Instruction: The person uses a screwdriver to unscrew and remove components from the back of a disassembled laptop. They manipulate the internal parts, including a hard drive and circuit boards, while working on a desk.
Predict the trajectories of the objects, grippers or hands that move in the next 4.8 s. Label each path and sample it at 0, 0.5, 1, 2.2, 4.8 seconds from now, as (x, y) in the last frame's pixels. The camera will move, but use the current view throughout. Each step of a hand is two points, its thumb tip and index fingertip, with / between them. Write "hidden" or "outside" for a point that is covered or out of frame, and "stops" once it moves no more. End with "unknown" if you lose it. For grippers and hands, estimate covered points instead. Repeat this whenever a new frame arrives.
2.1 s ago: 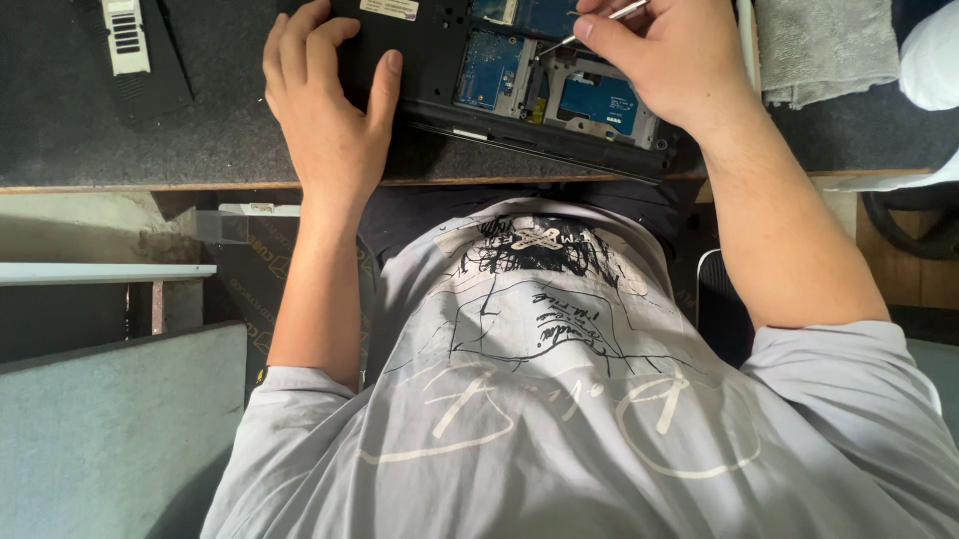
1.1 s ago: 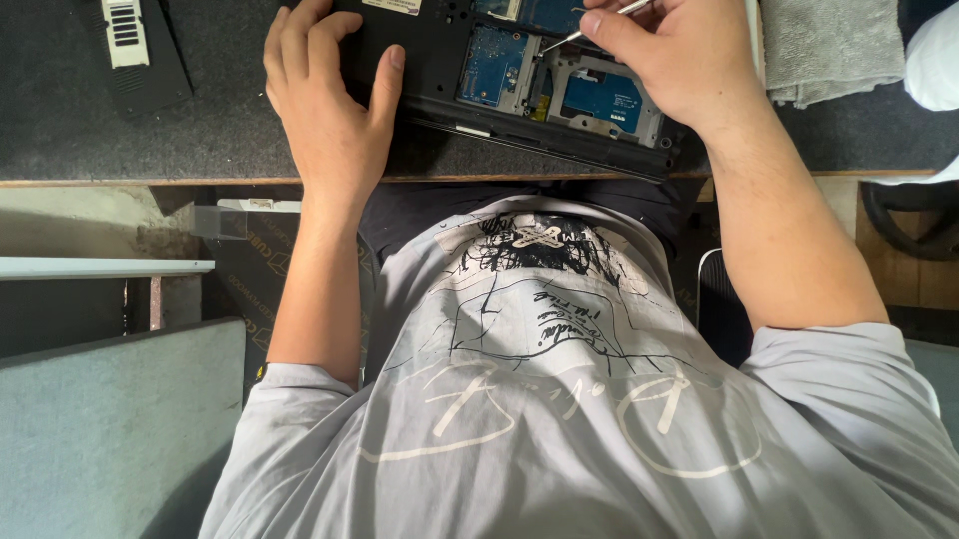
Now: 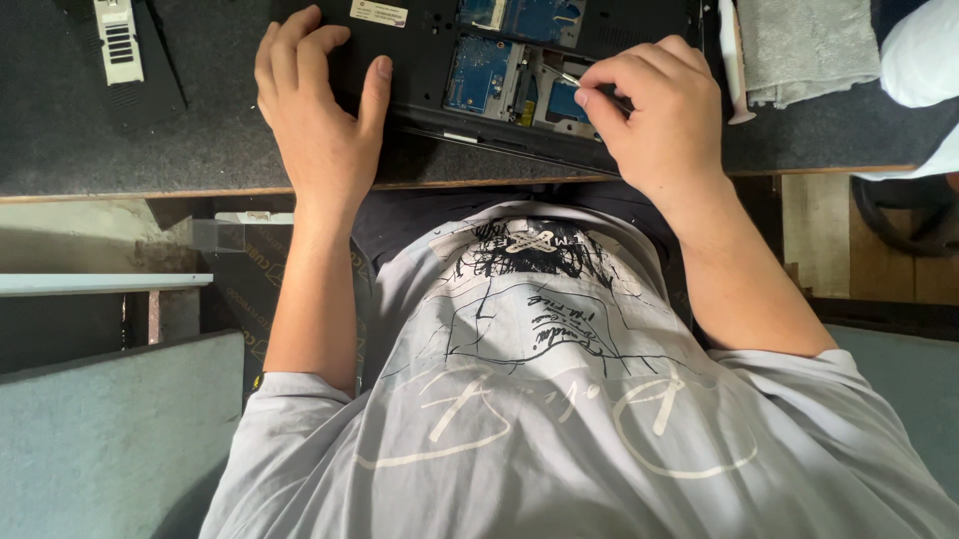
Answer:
silver precision screwdriver: (572, 79) (586, 99) stops
black tweezers: hidden (697, 106) (625, 58) (545, 65) hidden
right hand: (587, 92)/(593, 99) (703, 48)/(715, 56) (602, 75)/(609, 50) (569, 75)/(562, 72) outside

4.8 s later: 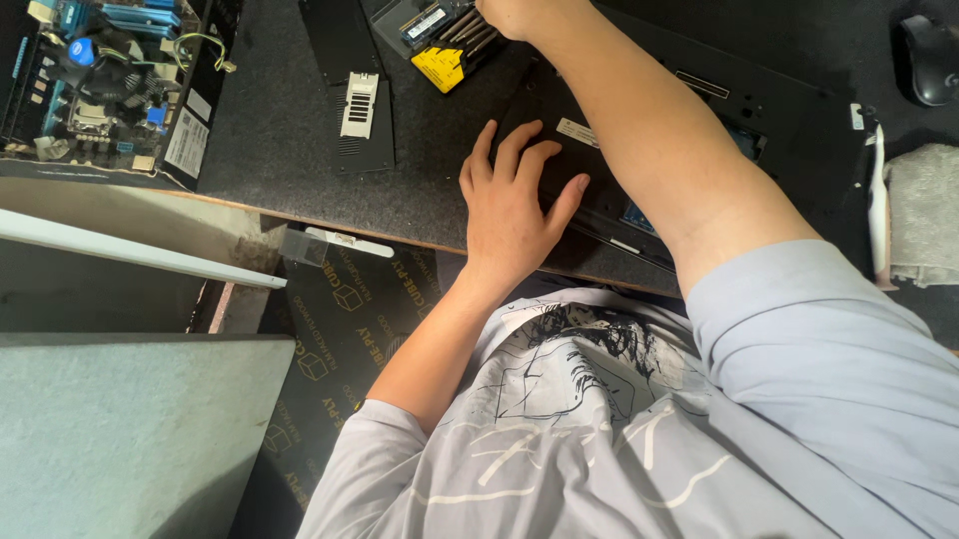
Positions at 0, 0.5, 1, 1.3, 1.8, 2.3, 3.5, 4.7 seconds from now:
black tweezers: hidden hidden (485, 33) (497, 52) (501, 67) hidden (857, 244) (881, 213)
yellow screwdriver set case with clear lid: (447, 43) (447, 43) (450, 61) (459, 73) (466, 85) (471, 98) stops

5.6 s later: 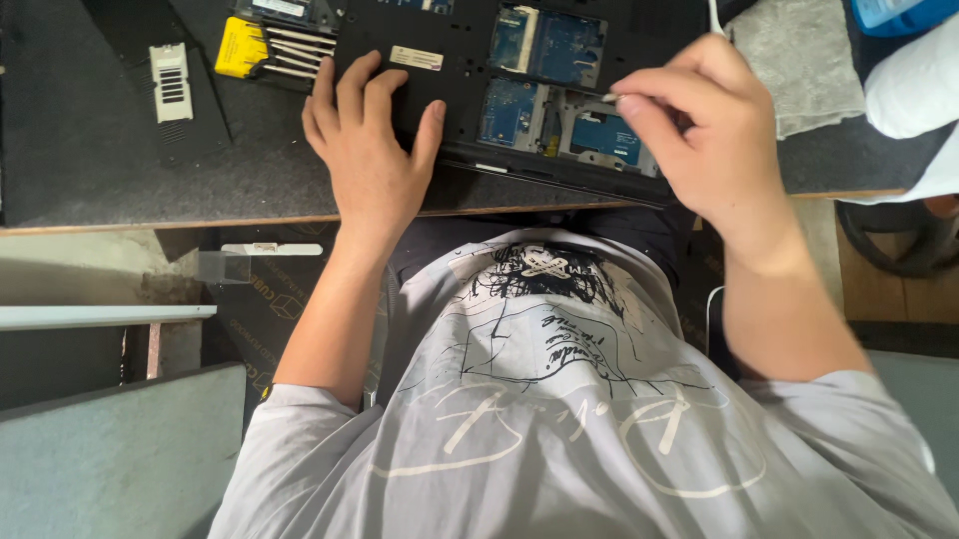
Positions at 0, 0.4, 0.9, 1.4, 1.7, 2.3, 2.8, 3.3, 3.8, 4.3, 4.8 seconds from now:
silver precision screwdriver: (607, 99) (564, 115) hidden hidden hidden (532, 93) hidden hidden hidden (537, 117) (546, 118)
right hand: (632, 100)/(624, 91) (577, 114)/(575, 116) (564, 126)/(570, 129) (555, 126)/(557, 135) (543, 134)/(632, 120) (559, 127)/(568, 108) (532, 140)/(579, 125) (556, 137)/(537, 131) (529, 140)/(544, 116) (556, 129)/(538, 126) (561, 125)/(544, 126)

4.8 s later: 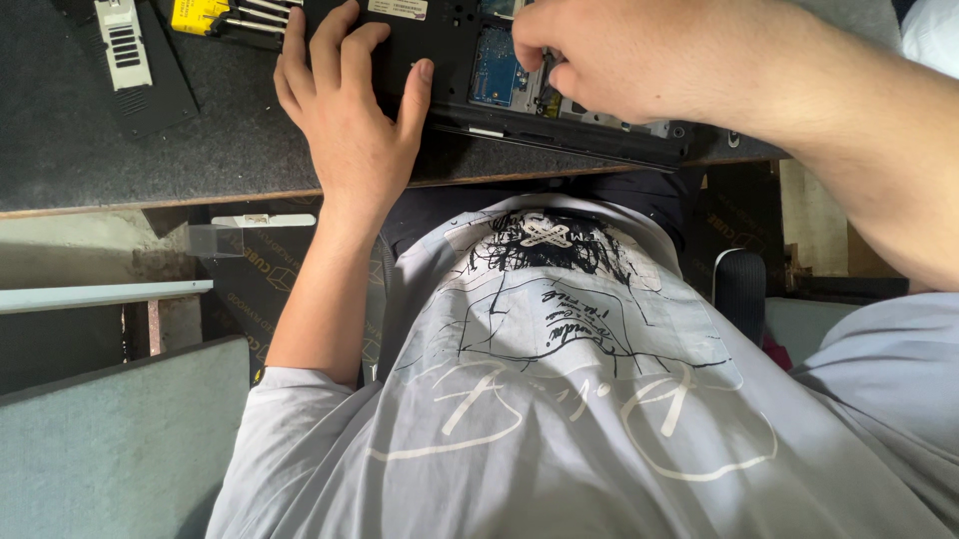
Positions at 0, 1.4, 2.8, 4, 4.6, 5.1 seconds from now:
silver precision screwdriver: (545, 69) (612, 69) stops
black tweezers: (734, 141) (748, 31) (581, 98) (577, 101) hidden hidden
left hand: (425, 69)/(387, 42) (424, 69)/(389, 41) (427, 67)/(389, 40) (428, 71)/(390, 43) (450, 73)/(398, 39) (449, 79)/(400, 43)
right hand: (562, 77)/(543, 78) (736, 31)/(765, 25) (590, 103)/(587, 93) (583, 105)/(580, 98) unknown

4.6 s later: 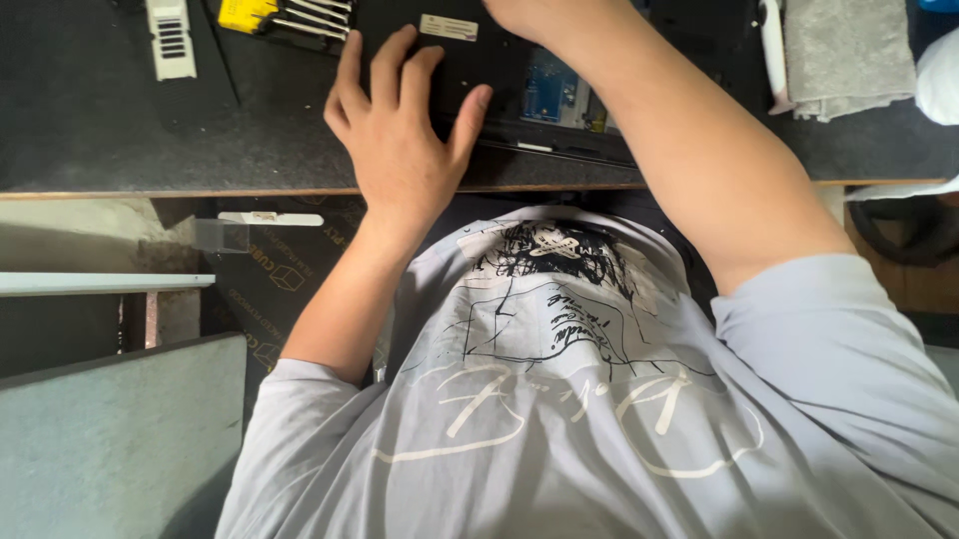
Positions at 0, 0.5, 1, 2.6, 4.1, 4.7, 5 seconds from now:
black tweezers: hidden hidden hidden hidden (609, 104) (634, 92) (612, 97)
left hand: (483, 93)/(437, 58) (482, 98)/(438, 62) (478, 103)/(439, 69) (475, 99)/(441, 70) (475, 103)/(441, 74) (486, 107)/(454, 81) (556, 178)/(529, 102)

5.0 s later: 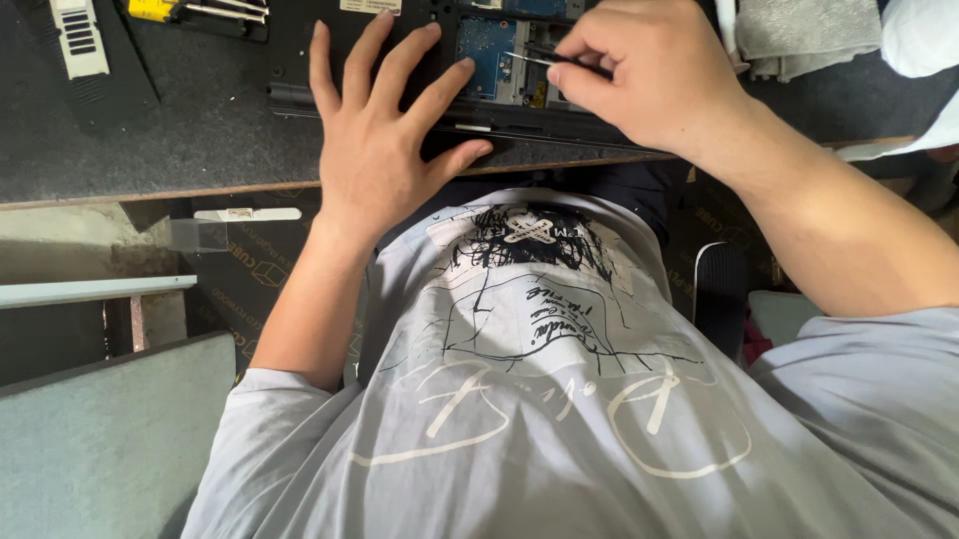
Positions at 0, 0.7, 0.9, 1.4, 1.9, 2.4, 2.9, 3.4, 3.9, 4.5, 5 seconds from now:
silver precision screwdriver: (599, 64) (599, 64) (599, 64) (599, 64) (599, 64) (599, 64) (599, 64) (599, 64) (599, 64) (603, 39) hidden
black tweezers: (563, 60) (557, 9) (583, 9) (640, 16) (632, 21) (667, 19) (745, 32) (724, 34) (724, 31) (724, 42) (723, 50)
left hand: (501, 151)/(468, 70) (515, 138)/(482, 72) (524, 151)/(469, 61) (527, 142)/(468, 61) (528, 141)/(466, 63) (530, 161)/(487, 74) (516, 136)/(480, 88) (592, 162)/(551, 88) (647, 184)/(647, 173) (585, 224)/(569, 224) (592, 234)/(576, 231)
right hand: (555, 77)/(568, 68) (556, 23)/(593, 33) (584, 19)/(598, 36) (648, 35)/(644, 24) (638, 38)/(632, 26) (675, 37)/(672, 19) (742, 36)/(745, 23) (727, 38)/(729, 34) (735, 42)/(730, 41) (619, 49)/(630, 56) (794, 9)/(790, 31)

